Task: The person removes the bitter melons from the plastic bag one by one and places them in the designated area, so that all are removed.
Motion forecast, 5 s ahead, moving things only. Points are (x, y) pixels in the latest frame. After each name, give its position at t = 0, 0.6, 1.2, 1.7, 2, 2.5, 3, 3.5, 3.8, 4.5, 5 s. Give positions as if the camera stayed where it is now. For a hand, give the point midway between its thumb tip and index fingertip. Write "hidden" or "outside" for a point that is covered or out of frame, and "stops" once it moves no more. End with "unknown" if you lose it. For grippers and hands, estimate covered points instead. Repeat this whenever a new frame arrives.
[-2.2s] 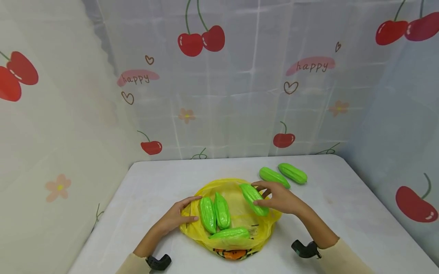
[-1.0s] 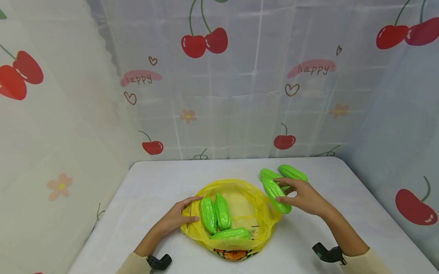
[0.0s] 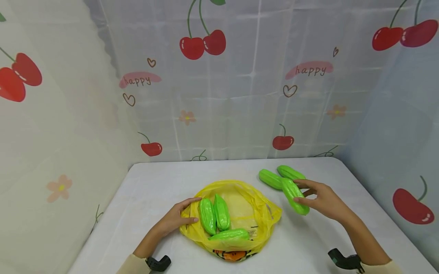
green bitter melon: (295, 196) (304, 198) (313, 201) (316, 203) (317, 205) (315, 208) stops
right hand: (295, 190) (305, 192) (312, 194) (315, 197) (316, 199) (316, 201) (316, 203) (317, 203) (317, 199) (300, 196) (278, 197)

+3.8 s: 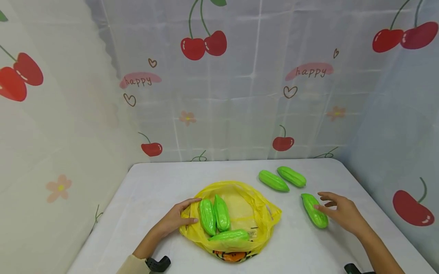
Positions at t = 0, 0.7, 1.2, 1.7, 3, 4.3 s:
right hand: (317, 200) (300, 197) (279, 198) (256, 209) (229, 231) (233, 238)

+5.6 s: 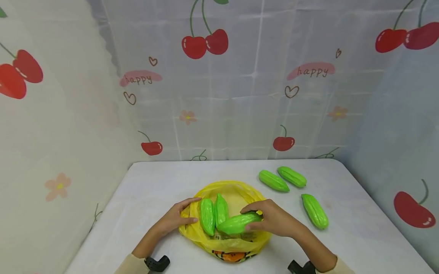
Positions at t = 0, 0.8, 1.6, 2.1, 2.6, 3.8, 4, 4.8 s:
green bitter melon: (239, 223) (250, 208) (261, 195) (269, 189) (278, 183) (301, 175) (303, 175) (313, 178)
right hand: (244, 222) (256, 206) (269, 193) (278, 186) (287, 181) (308, 174) (312, 174) (321, 177)

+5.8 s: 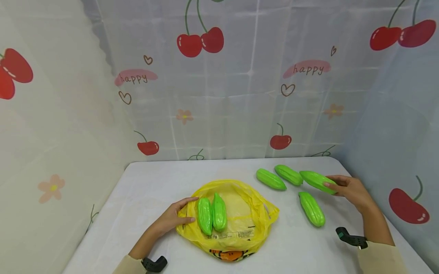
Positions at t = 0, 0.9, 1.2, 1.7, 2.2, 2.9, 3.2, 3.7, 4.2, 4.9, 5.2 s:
green bitter melon: (319, 182) (322, 188) (322, 188) (321, 191) stops
right hand: (327, 181) (329, 187) (328, 188) (327, 190) (328, 189) (328, 169) (319, 167) (298, 171) (279, 177) (249, 191) (237, 195)

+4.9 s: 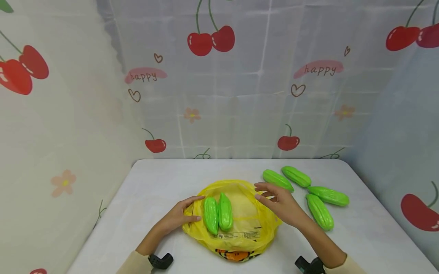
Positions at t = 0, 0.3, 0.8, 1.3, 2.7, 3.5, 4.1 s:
right hand: (257, 192) (244, 195) (230, 200) (224, 205) (224, 215) (226, 214) (230, 211)

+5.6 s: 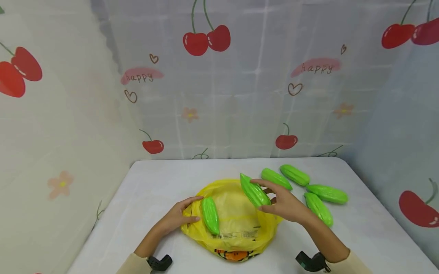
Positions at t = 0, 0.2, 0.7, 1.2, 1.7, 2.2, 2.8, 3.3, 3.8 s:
green bitter melon: (255, 192) (263, 191) (281, 195) (299, 196) (313, 202) (326, 206) (339, 212) (342, 216) (341, 217)
right hand: (255, 195) (264, 195) (281, 197) (299, 197) (313, 201) (327, 206) (339, 211) (342, 215) (342, 217)

